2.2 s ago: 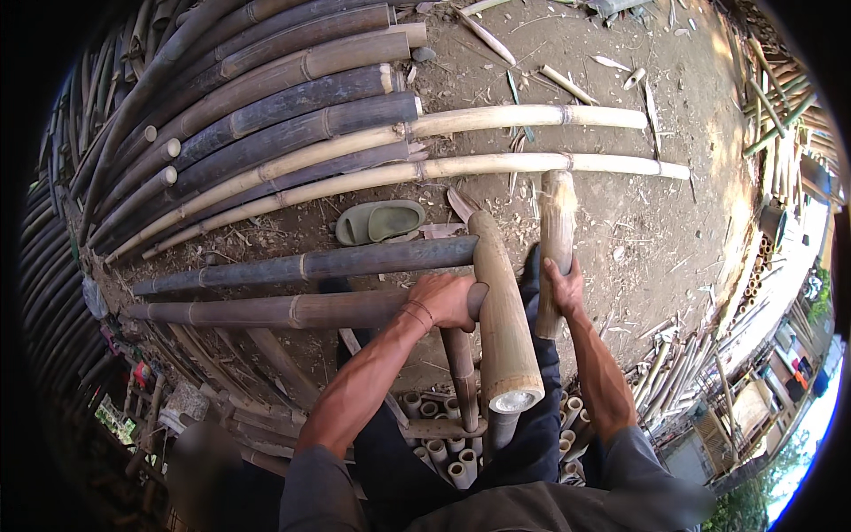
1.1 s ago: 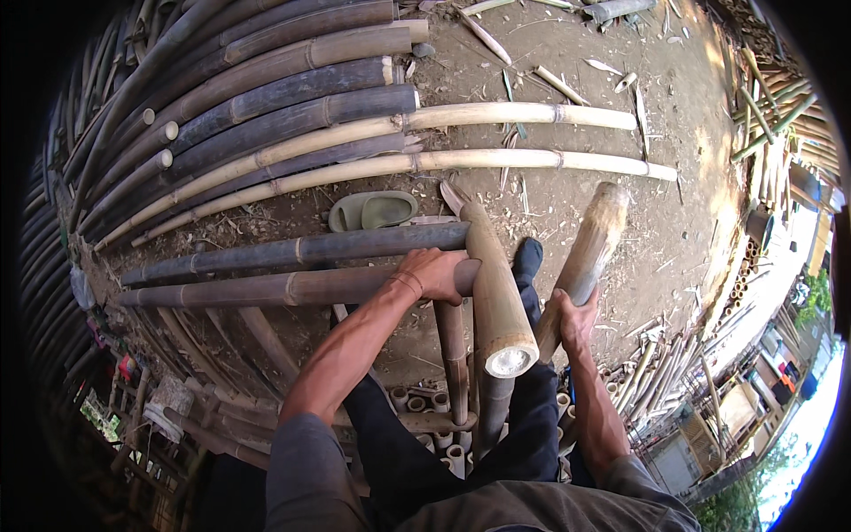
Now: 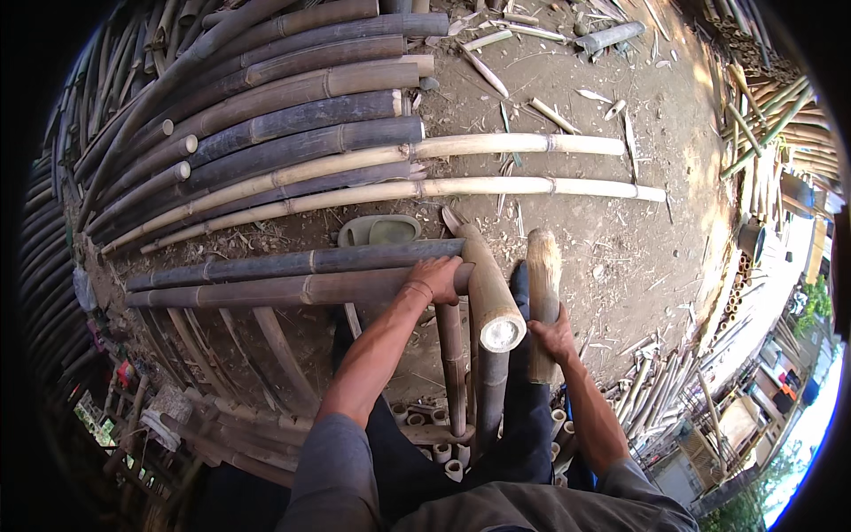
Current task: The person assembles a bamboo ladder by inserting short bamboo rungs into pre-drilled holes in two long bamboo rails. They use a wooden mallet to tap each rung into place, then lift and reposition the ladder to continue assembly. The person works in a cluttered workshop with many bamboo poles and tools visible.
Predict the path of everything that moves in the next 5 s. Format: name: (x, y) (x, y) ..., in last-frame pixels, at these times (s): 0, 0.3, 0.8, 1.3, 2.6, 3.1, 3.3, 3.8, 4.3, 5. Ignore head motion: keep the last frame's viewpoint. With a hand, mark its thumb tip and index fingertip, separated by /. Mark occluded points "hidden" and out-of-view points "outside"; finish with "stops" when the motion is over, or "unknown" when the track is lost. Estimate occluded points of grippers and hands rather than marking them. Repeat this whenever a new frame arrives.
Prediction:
short wooden club mallet with frayed end: (543, 303) (608, 364) (672, 288) (567, 378) (530, 478) (520, 475) (540, 475) (540, 466) (533, 475) (621, 365)
left hand: (454, 296)/(458, 262) (416, 317)/(408, 294) (461, 502)/(453, 499) (472, 494)/(474, 491) (455, 484)/(464, 478) (457, 483)/(465, 478) (453, 483)/(460, 477) (453, 488)/(464, 475) (456, 493)/(472, 481) (437, 470)/(424, 472)
right hand: (530, 322)/(557, 302) (600, 386)/(622, 360) (677, 321)/(677, 283) (622, 390)/(593, 358) (548, 476)/(524, 465) (544, 482)/(522, 466) (556, 475)/(533, 464) (562, 467)/(528, 456) (551, 478)/(526, 466) (624, 389)/(630, 361)

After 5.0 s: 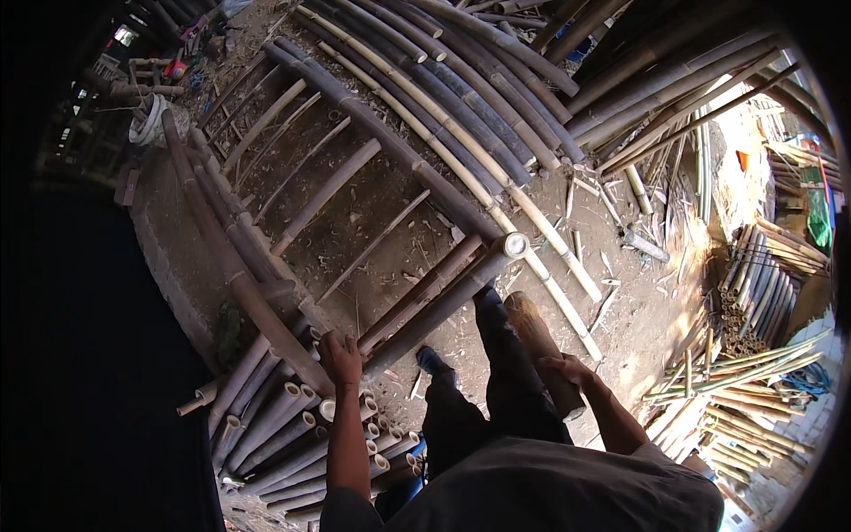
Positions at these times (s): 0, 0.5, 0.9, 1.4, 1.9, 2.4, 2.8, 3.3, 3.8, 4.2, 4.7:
short wooden club mallet with frayed end: (543, 352) (535, 304) (512, 297) (501, 287) (508, 279) (518, 297) (516, 300) (564, 326) (604, 357) (621, 312) (606, 281)
long ladder-like bamboo frame: (323, 199) (323, 199) (320, 189) (318, 190) (315, 190) (315, 193) (316, 192) (293, 162) stops
left hand: (347, 337)/(334, 331) (474, 222)/(459, 233) (486, 247)/(472, 243) (484, 249)/(465, 237) (477, 252)/(457, 237) (482, 250)/(458, 237) (484, 237)/(463, 234) (432, 238)/(423, 247) (389, 380)/(380, 383) (421, 409)/(417, 417) (427, 375)/(420, 377)
right hand: (541, 363)/(544, 366) (539, 297)/(529, 307) (515, 288)/(514, 306) (501, 282)/(506, 289) (504, 282)/(508, 285) (518, 290)/(518, 303) (515, 287)/(520, 292) (571, 316)/(557, 331) (606, 374)/(618, 349) (617, 331)/(627, 322) (608, 299)/(621, 289)

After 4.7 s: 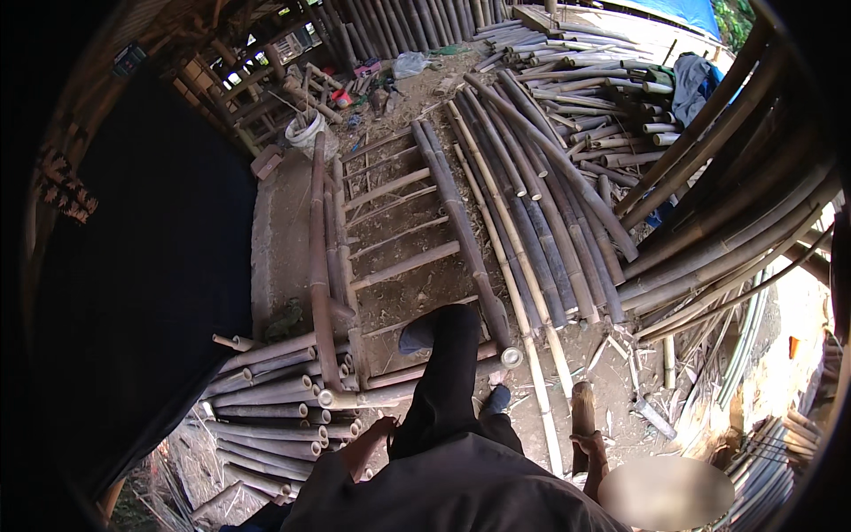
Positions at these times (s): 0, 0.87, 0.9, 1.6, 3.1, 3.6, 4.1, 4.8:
short wooden club mallet with frayed end: (582, 426) (577, 356) (569, 344) (432, 125) (428, 110) (439, 111) (428, 105) (430, 128)
bamboo end frame with two drilled posts and crossbars: (306, 96) (306, 96) (306, 96) (306, 96) (318, 94) (325, 88) (332, 72) (339, 60)
left hand: (411, 427)/(406, 427) (401, 284)/(397, 289) (395, 276)/(392, 282) (414, 115)/(425, 121) (319, 100)/(308, 100) (326, 91)/(321, 95) (325, 80)/(322, 82) (333, 69)/(332, 69)
right hand: (575, 439)/(595, 439) (545, 336)/(577, 337) (541, 325)/(572, 325) (432, 116)/(439, 112) (418, 111)/(423, 112) (430, 115)/(434, 115) (419, 106)/(422, 109) (415, 129)/(432, 128)

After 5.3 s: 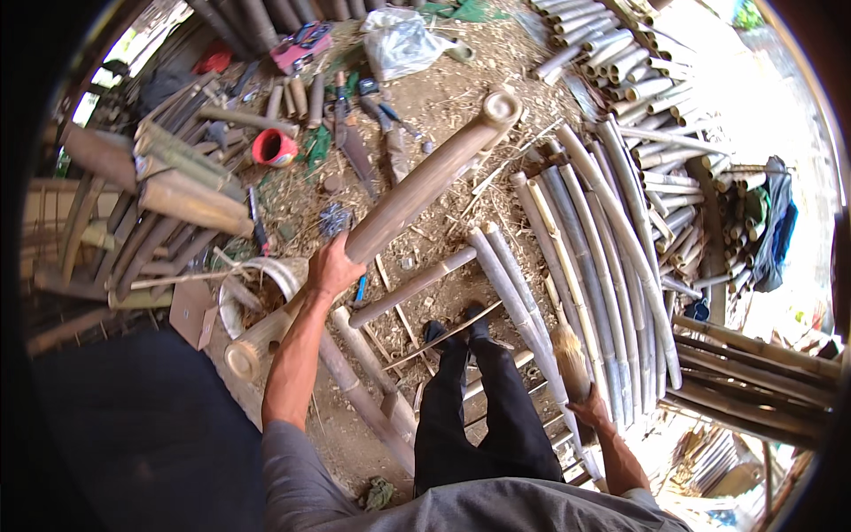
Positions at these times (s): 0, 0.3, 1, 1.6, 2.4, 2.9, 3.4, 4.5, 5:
short wooden club mallet with frayed end: (577, 383) (555, 300) (518, 275) (518, 275) (518, 275) (518, 275) (518, 275) hidden (572, 282)
long ladder-like bamboo frame: (476, 383) (476, 383) (476, 383) (502, 389) (499, 416) (500, 421) (494, 422) (487, 430) (494, 411)
bamboo end frame with two drilled posts and crossbars: (392, 219) (409, 231) (373, 255) (379, 263) (375, 282) (395, 284) (397, 287) (447, 269) (433, 276)
left hand: (361, 261)/(348, 232) (360, 276)/(353, 247) (429, 330)/(413, 316) (445, 358)/(431, 342) (471, 366)/(465, 361) (484, 368)/(473, 363) (478, 368)/(468, 364) (415, 274)/(400, 274) (439, 291)/(407, 270)
right hand: (567, 406)/(594, 382) (553, 327)/(573, 301) (422, 239)/(404, 215) (422, 245)/(408, 224) (445, 259)/(428, 239) (469, 258)/(453, 237) (467, 269)/(451, 247) (526, 295)/(529, 285) (573, 296)/(582, 290)

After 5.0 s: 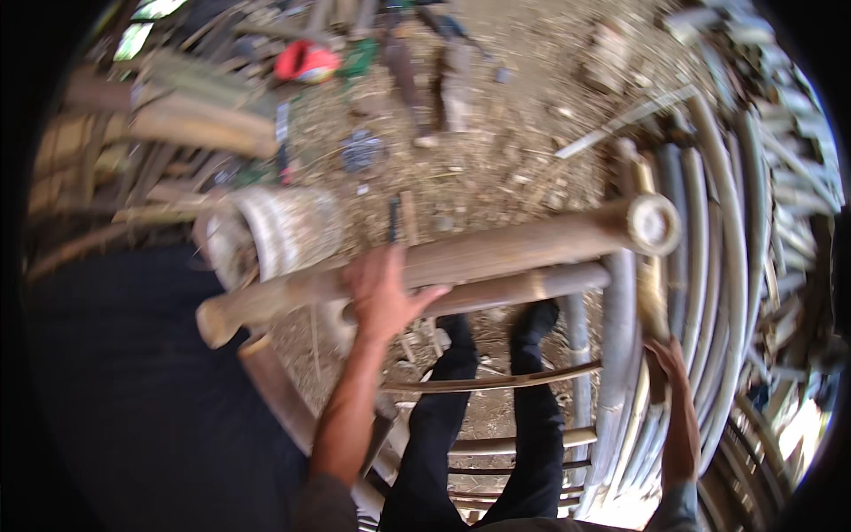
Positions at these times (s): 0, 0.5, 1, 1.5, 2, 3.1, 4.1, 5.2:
short wooden club mallet with frayed end: (654, 326) (469, 112) (404, 194) (394, 173) (402, 170) (444, 399) (394, 258) (327, 253)
long ladder-like bamboo frame: (485, 444) (485, 444) (485, 444) (480, 439) (466, 445) (429, 465) (429, 465) (435, 471)
bamboo end frame with two drilled posts and crossbars: (445, 262) (394, 268) (392, 253) (392, 253) (415, 255) (347, 290) (398, 276) (430, 267)
left hand: (447, 289)/(406, 242) (459, 271)/(424, 237) (291, 434)/(276, 414) (380, 323)/(350, 301) (364, 300)/(338, 271) (240, 326)/(274, 313) (246, 325)/(275, 314) (308, 381)/(281, 351)
right hand: (648, 342)/(661, 335) (507, 170)/(514, 94) (436, 212)/(408, 173) (435, 211)/(407, 168) (432, 220)/(404, 177) (427, 447)/(436, 388) (352, 338)/(350, 260) (295, 296)/(261, 237)

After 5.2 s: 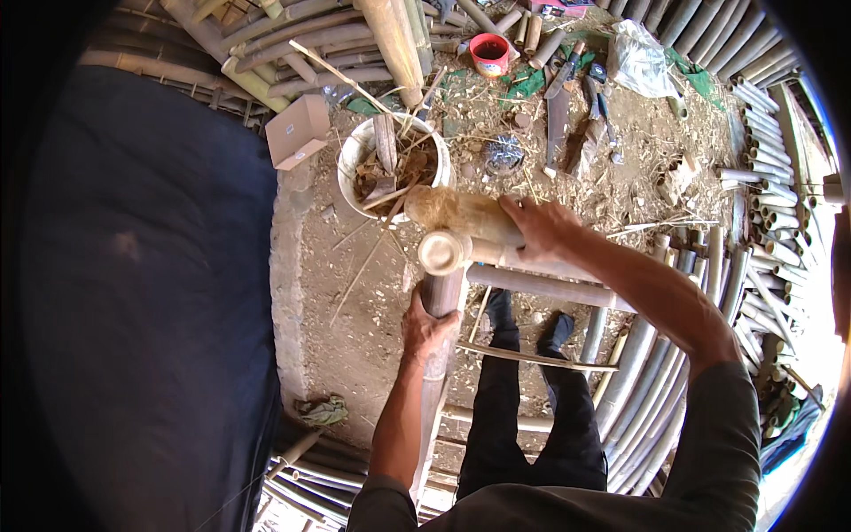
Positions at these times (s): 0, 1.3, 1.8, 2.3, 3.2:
short wooden club mallet with frayed end: (489, 219) (600, 390) (643, 368) (671, 359) (671, 359)
long ladder-like bamboo frame: (512, 420) (532, 429) (591, 429) (571, 426) (593, 423)
bamboo end frame with two drilled posts and crossbars: (552, 266) (552, 266) (573, 245) (581, 238) (586, 231)
left hand: (458, 314)/(424, 281) (428, 303)/(395, 271) (616, 286)/(626, 251) (621, 279)/(626, 253) (628, 271)/(634, 246)
right hand: (517, 240)/(504, 184) (611, 433)/(640, 417) (655, 388)/(673, 384) (570, 358)/(579, 347) (591, 369)/(601, 362)

